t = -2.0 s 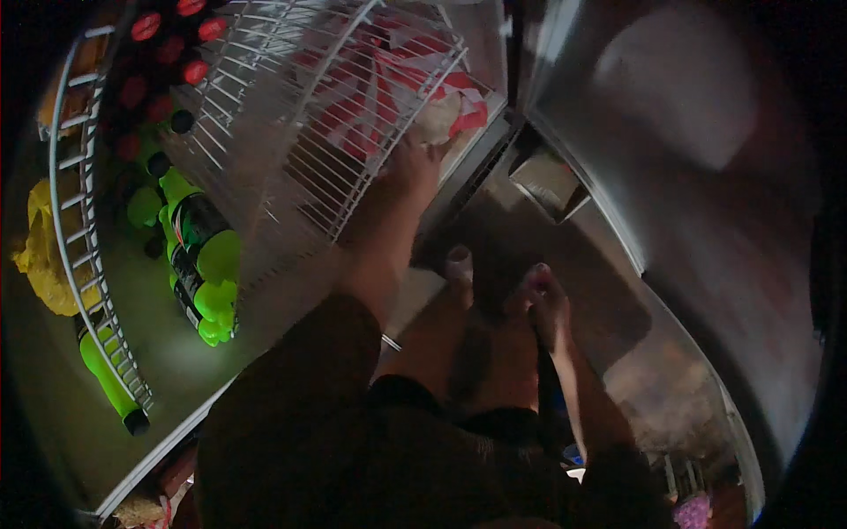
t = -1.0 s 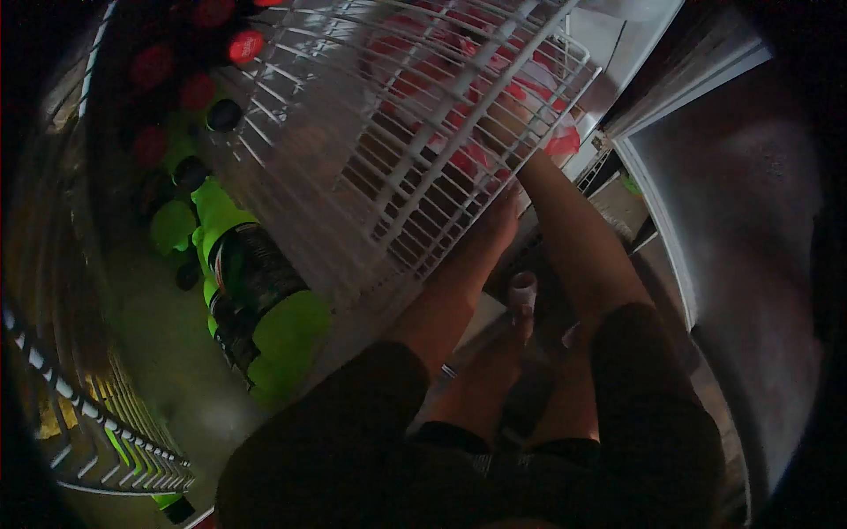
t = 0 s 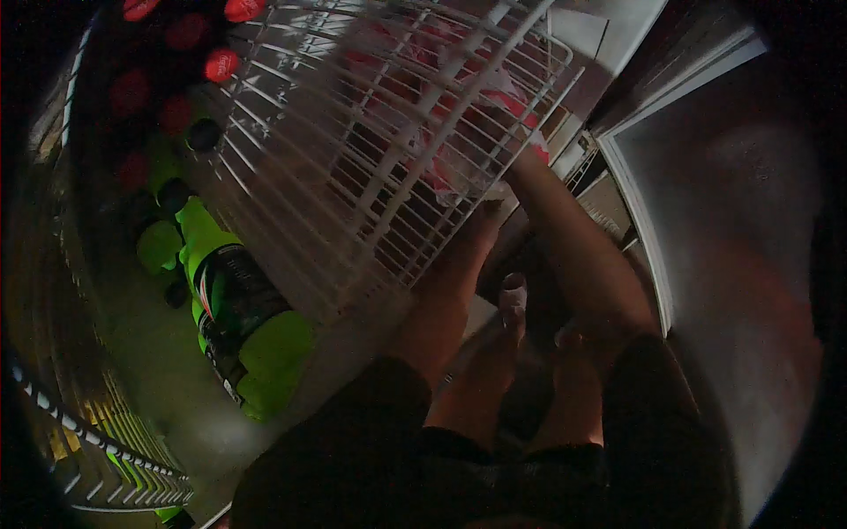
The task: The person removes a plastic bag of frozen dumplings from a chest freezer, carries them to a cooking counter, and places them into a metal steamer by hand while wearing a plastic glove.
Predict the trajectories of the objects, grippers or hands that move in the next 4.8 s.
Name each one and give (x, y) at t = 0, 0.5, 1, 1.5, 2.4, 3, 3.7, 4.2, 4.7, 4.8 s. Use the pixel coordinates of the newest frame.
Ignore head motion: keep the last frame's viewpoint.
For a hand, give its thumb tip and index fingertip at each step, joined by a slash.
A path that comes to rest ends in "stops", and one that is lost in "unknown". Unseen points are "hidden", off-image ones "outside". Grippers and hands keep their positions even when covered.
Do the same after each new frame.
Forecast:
clear plastic bag of dumplings: (474, 148) (538, 206) (559, 369) (558, 449) outside outside outside outside hidden hidden
left hand: (492, 204)/(480, 182) (494, 261)/(493, 250) (478, 322)/(482, 315) (534, 237)/(533, 228) (578, 100)/(585, 95) outside unknown
right hand: (463, 127)/(466, 116) (535, 243)/(541, 237) (538, 435)/(554, 432) outside outside outside outside outside unknown

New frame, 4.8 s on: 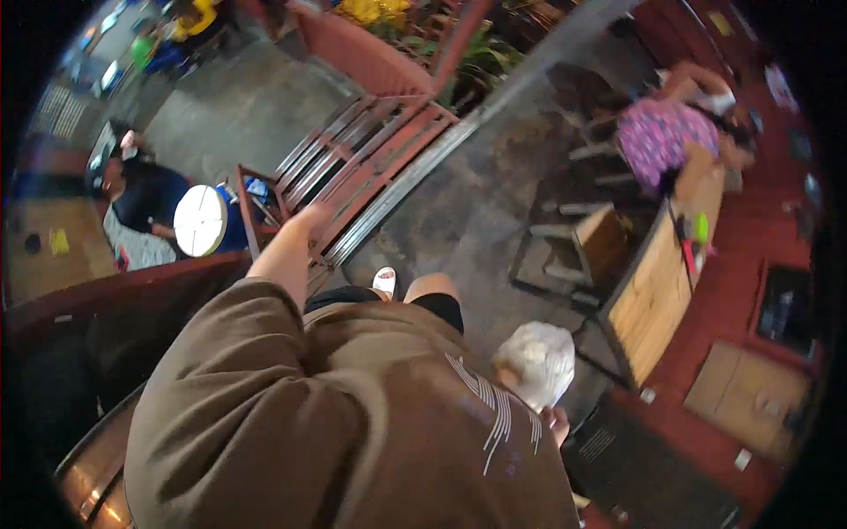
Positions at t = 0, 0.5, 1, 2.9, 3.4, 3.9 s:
clear plastic bag of dumplings: (535, 365) (527, 113) outside (348, 43) (285, 38) (219, 26)
left hand: (338, 212)/(337, 215) (307, 282)/(306, 287) (293, 184)/(292, 183) (259, 151)/(259, 154) (197, 131)/(195, 135) (154, 99)/(154, 102)
right hand: (549, 408)/(546, 420) (566, 110)/(570, 120) outside (356, 30)/(357, 32) (293, 29)/(295, 31) (225, 15)/(226, 17)

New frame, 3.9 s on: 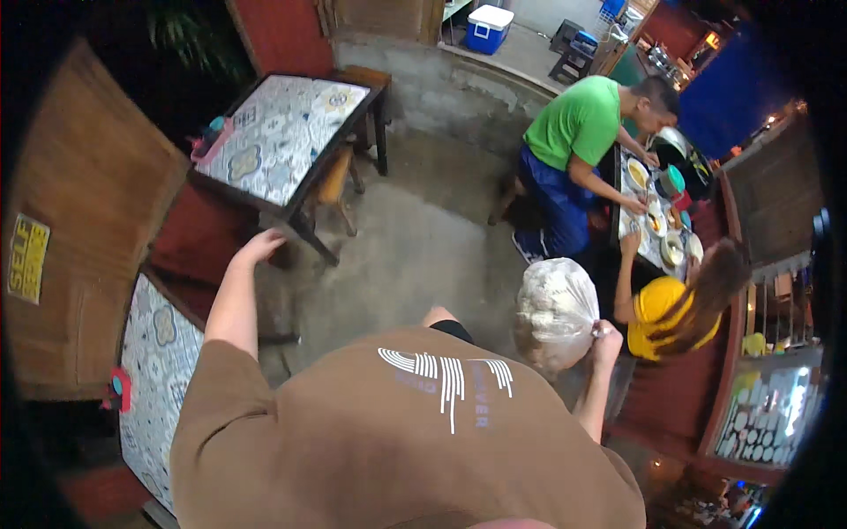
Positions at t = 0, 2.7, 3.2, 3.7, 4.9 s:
clear plastic bag of dumplings: (556, 312) (548, 91) (570, 76) (629, 53) (649, 67)
right hand: (598, 314)/(591, 321) (557, 94)/(554, 95) (582, 81)/(580, 82) (643, 58)/(641, 58) (654, 73)/(660, 74)

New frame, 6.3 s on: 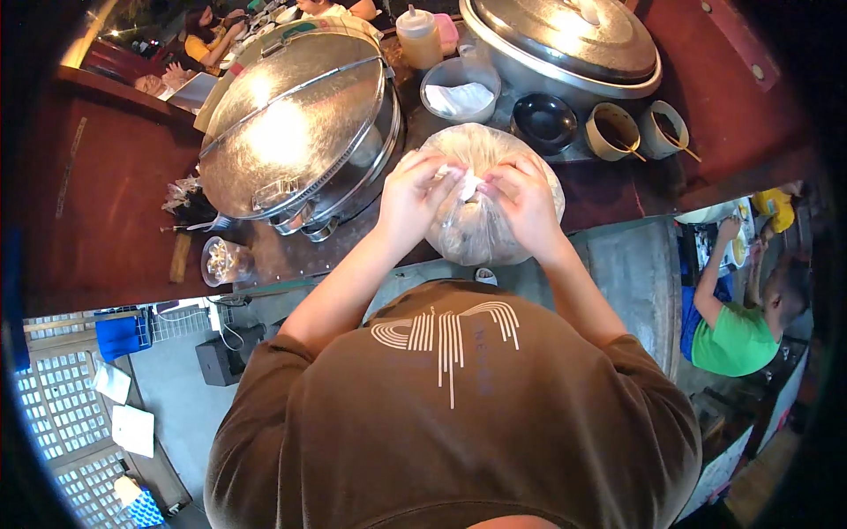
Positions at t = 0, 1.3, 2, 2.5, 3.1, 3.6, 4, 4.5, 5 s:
left hand: (461, 175)/(461, 166) (473, 162)/(465, 158) (475, 190)/(471, 178) (473, 187)/(467, 173) (483, 181)/(481, 167) (470, 182)/(471, 158) (466, 191)/(464, 183) (461, 199)/(466, 194) (472, 196)/(475, 188)

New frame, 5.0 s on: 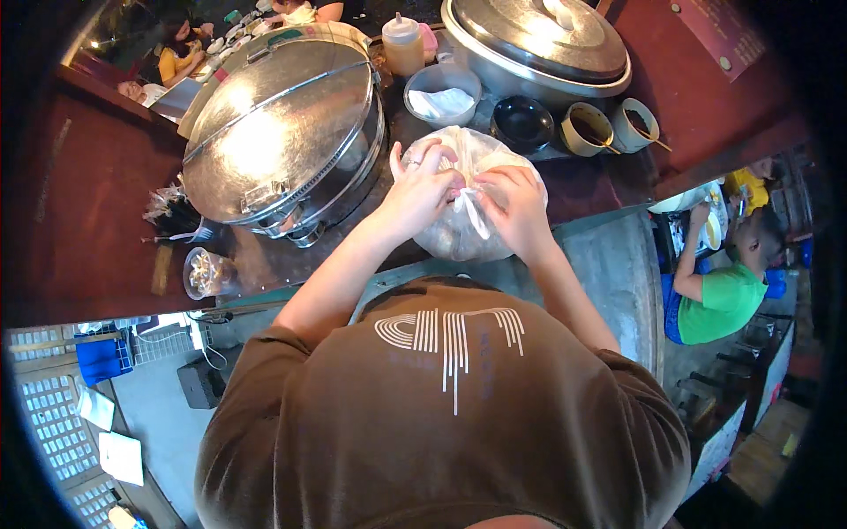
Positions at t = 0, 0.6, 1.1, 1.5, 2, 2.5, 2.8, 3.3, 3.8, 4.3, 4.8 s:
left hand: (457, 195)/(461, 186) (451, 175)/(451, 173) (451, 176)/(452, 172) (455, 177)/(455, 172) (459, 175)/(458, 165) (460, 173)/(456, 164) (453, 164)/(453, 159) (450, 156)/(449, 154) (469, 179)/(467, 168) (464, 169)/(468, 166) (455, 151)/(458, 146)
right hand: (484, 196)/(483, 183) (474, 187)/(479, 173) (472, 192)/(478, 177) (473, 184)/(479, 169) (478, 175)/(476, 165) (478, 179)/(481, 172) (484, 176)/(482, 168) (483, 161)/(477, 159) (490, 170)/(490, 158) (481, 185)/(484, 176) (478, 180)/(481, 174)

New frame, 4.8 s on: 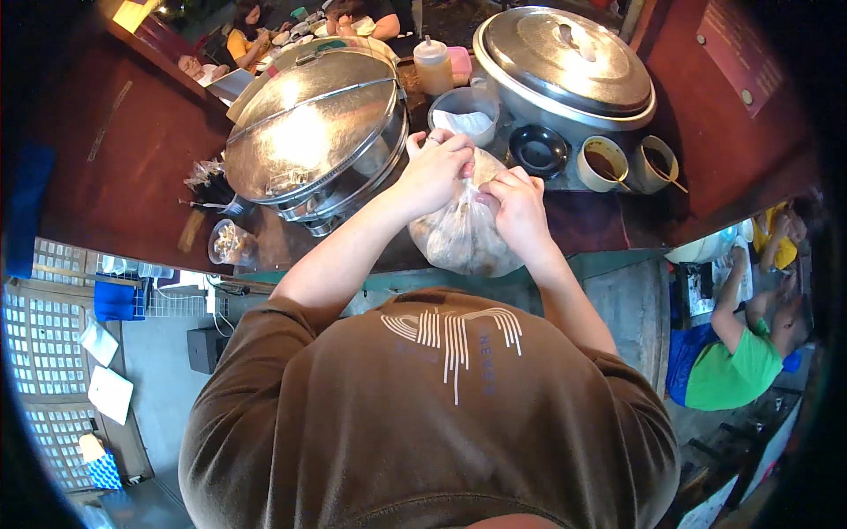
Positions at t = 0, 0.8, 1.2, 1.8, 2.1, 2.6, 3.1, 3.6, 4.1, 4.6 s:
left hand: (463, 169)/(467, 164) (463, 195)/(461, 168) (415, 172)/(414, 157) (422, 183)/(441, 170) (477, 209)/(469, 200) (482, 210)/(477, 199) (469, 198)/(467, 183) (463, 194)/(458, 185) (472, 217)/(469, 209) (467, 223)/(464, 215)
right hand: (480, 198)/(484, 192) (477, 203)/(483, 195) (514, 202)/(521, 198) (529, 194)/(524, 185) (497, 215)/(493, 211) (498, 210)/(493, 194) (471, 183)/(475, 182) (483, 178)/(485, 178) (488, 174)/(491, 169) (474, 211)/(478, 206)

